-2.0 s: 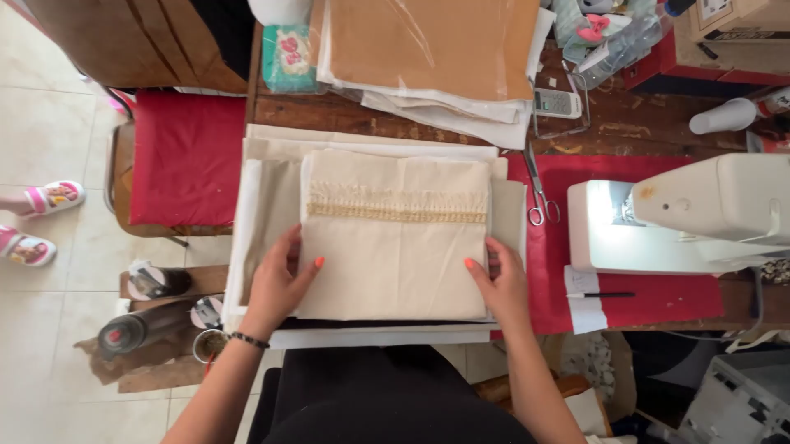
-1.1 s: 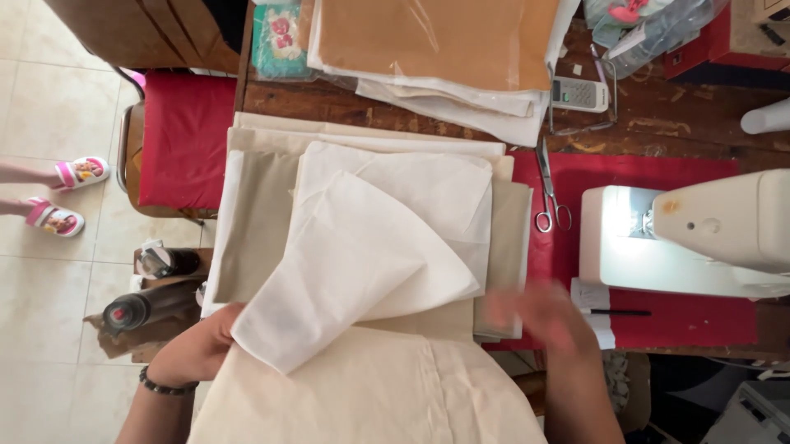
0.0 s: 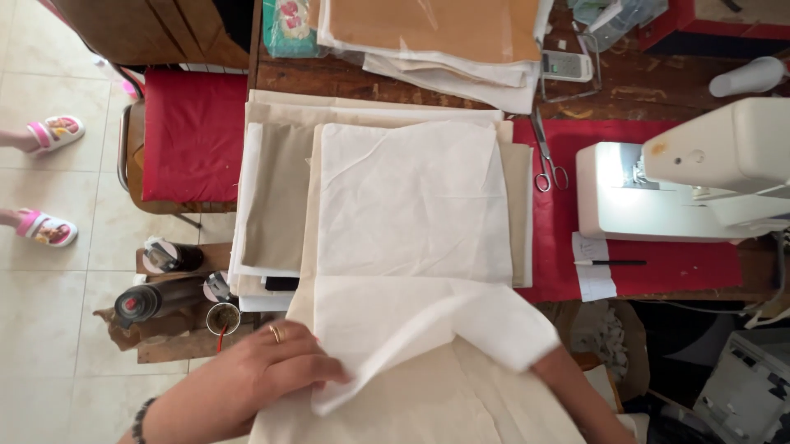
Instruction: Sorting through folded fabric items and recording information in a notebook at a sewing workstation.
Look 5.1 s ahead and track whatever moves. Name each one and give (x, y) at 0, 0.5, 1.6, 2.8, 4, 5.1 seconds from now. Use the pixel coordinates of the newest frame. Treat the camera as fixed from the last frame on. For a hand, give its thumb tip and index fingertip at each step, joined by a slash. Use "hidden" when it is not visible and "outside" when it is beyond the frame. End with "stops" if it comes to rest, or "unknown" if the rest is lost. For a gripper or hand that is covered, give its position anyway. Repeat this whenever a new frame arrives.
cream fabric piece with gold fringe and white lining: (413, 308) (569, 186) (405, 188) (406, 175) (396, 182) (403, 298)
left hand: (317, 394)/(327, 388) (215, 103)/(283, 103) (281, 217)/(269, 227) (247, 152)/(229, 124) (284, 192)/(261, 145) (281, 300)/(295, 287)

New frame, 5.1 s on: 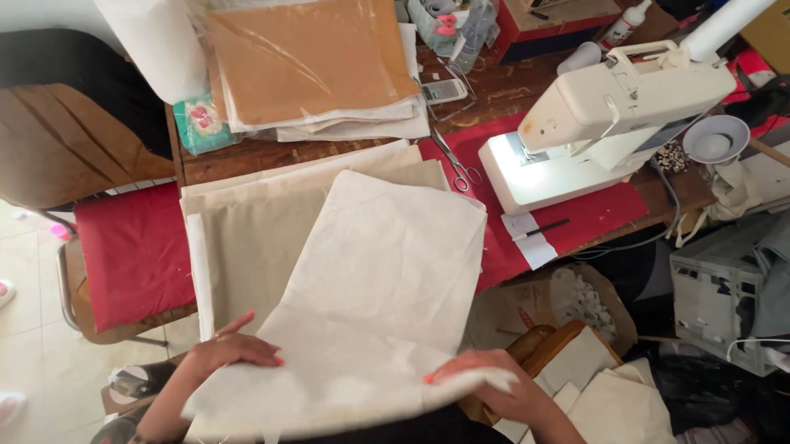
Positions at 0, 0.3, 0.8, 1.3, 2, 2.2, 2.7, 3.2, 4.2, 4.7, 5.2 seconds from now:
cream fabric piece with gold fringe and white lining: (364, 321) (399, 264) (392, 260) (390, 255) (348, 74) outside (300, 73) (311, 69) stops
left hand: (259, 373)/(269, 356) (316, 242)/(313, 240) (343, 206)/(334, 211) (355, 204)/(351, 209) (217, 6)/(233, 24) (221, 11)/outside (283, 114)/(287, 122) (442, 42)/(431, 44) outside outside outside
right hand: (473, 386)/(441, 374) (487, 260)/(479, 245) (467, 233)/(474, 238) (460, 241)/(465, 234) (525, 169)/(532, 153) (497, 188)/(489, 183) (534, 172)/(523, 170) outside outside outside outside

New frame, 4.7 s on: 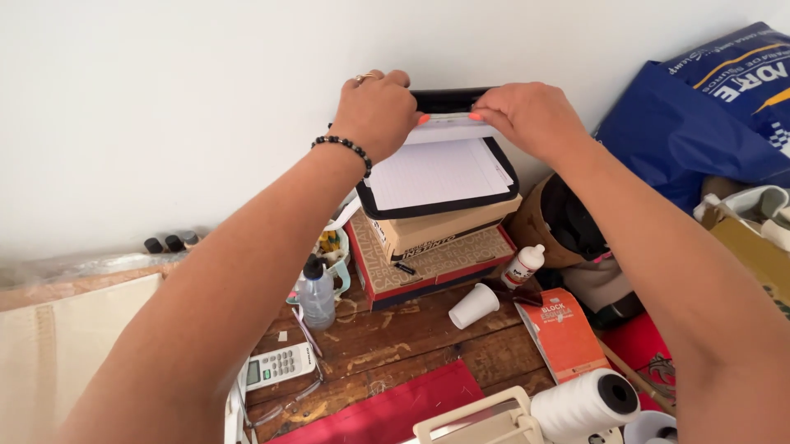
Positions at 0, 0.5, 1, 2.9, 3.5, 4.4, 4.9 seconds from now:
black zippered folder: (438, 154) (444, 147) (445, 141) outside hidden hidden hidden
lined notebook with orange-striped gray cover: hidden (439, 172) (432, 165) outside outside outside outside
notebook with blue patterned cover: (438, 154) (451, 120) (467, 114) hidden hidden hidden hidden
left hand: (423, 116)/(398, 127) (381, 111)/(392, 120) (383, 106)/(394, 120) outside outside outside outside
right hand: (475, 112)/(481, 117) (486, 130)/(493, 104) (477, 187)/(456, 171) outside outside outside outside

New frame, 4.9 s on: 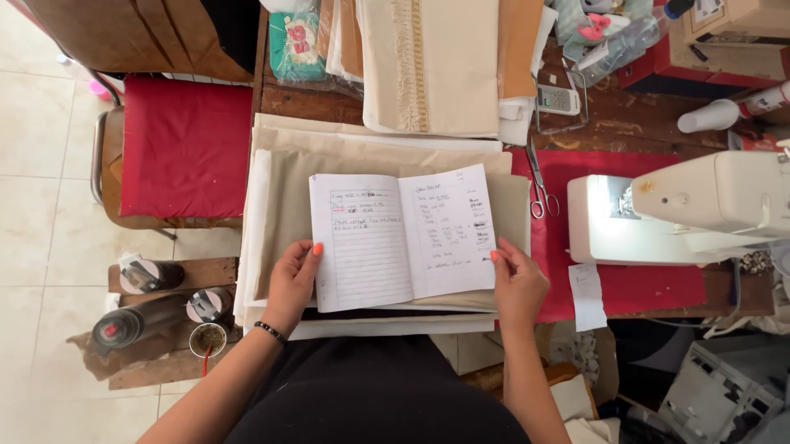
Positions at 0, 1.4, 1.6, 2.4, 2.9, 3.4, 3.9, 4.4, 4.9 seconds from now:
lined notebook with orange-striped gray cover: (405, 238) (389, 248) (379, 250) (384, 351) (383, 375) (439, 224) (490, 246) (484, 240) (450, 246)
black pen with white cap: hidden hidden hidden hidden hidden hidden (586, 271) (615, 289) (612, 320)
left hand: (316, 247)/(322, 246) (325, 262)/(311, 226) (341, 265)/(328, 210) (347, 348)/(356, 332) (324, 363)/(350, 354) (390, 233)/(393, 243) (454, 257)/(443, 267) (451, 224)/(440, 217) (417, 236)/(410, 225)
right hand: (493, 256)/(499, 242) (461, 293)/(433, 252) (434, 278)/(405, 251) (386, 351)/(388, 324) (442, 413)/(466, 404) (601, 287)/(607, 277) (616, 286)/(621, 287) (630, 294)/(637, 288) (609, 314)/(617, 312)

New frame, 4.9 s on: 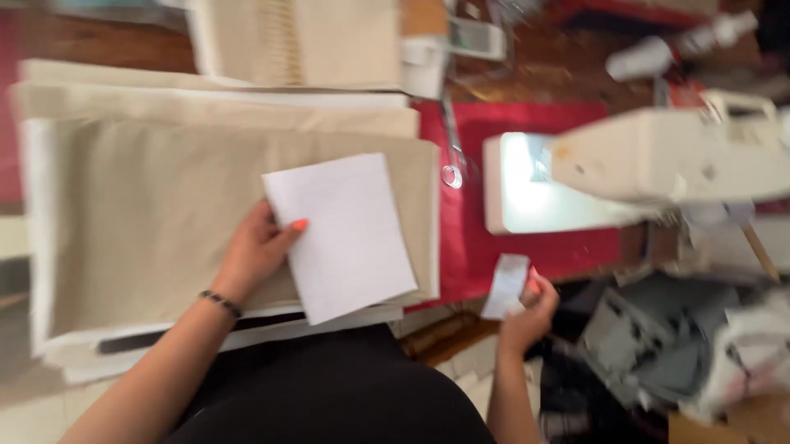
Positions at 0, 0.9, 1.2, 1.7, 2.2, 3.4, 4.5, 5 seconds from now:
cream fabric piece with gold fringe and white lining: (302, 39) (302, 39) (302, 39) (302, 39) (302, 39) outside outside (127, 55)
lined notebook with orange-striped gray cover: (342, 237) (365, 241) (352, 243) (357, 269) (369, 266) (363, 238) (363, 238) (364, 250)
black pen with white cap: (531, 294) (551, 294) (505, 282) (374, 224) (385, 205) (424, 25) (224, 173) (436, 195)
small white paper slip: (506, 286) (521, 280) (476, 262) (461, 261) stops
left hand: (303, 226)/(298, 211) (327, 217)/(318, 196) (310, 223)/(308, 207) (334, 246)/(324, 229) (344, 235)/(340, 219) (234, 8)/(226, 25) (157, 120)/(127, 102) (317, 223)/(298, 200)
right hand: (528, 288)/(537, 284) (536, 257)/(551, 249) (503, 252)/(516, 231) (350, 197)/(345, 175) (342, 188)/(356, 177) outside (191, 156)/(175, 126) (384, 182)/(380, 176)

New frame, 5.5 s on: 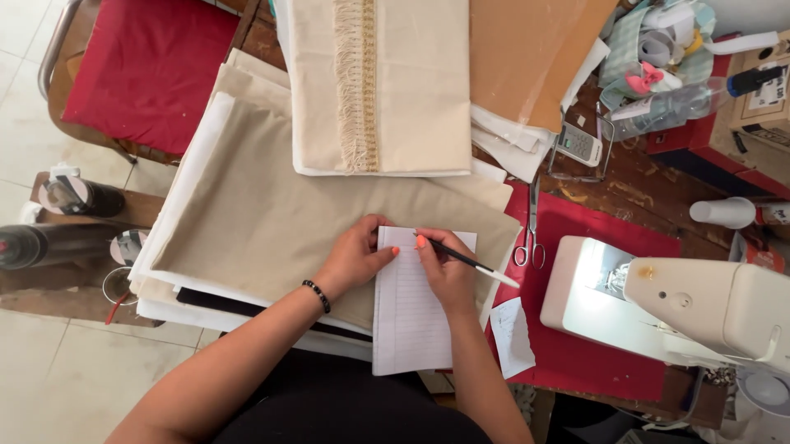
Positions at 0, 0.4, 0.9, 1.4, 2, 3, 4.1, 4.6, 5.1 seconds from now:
right hand: (421, 237)/(419, 232) (418, 241)/(418, 235) (417, 242)/(416, 237) (416, 241)/(415, 236) (413, 244)/(413, 245) stops

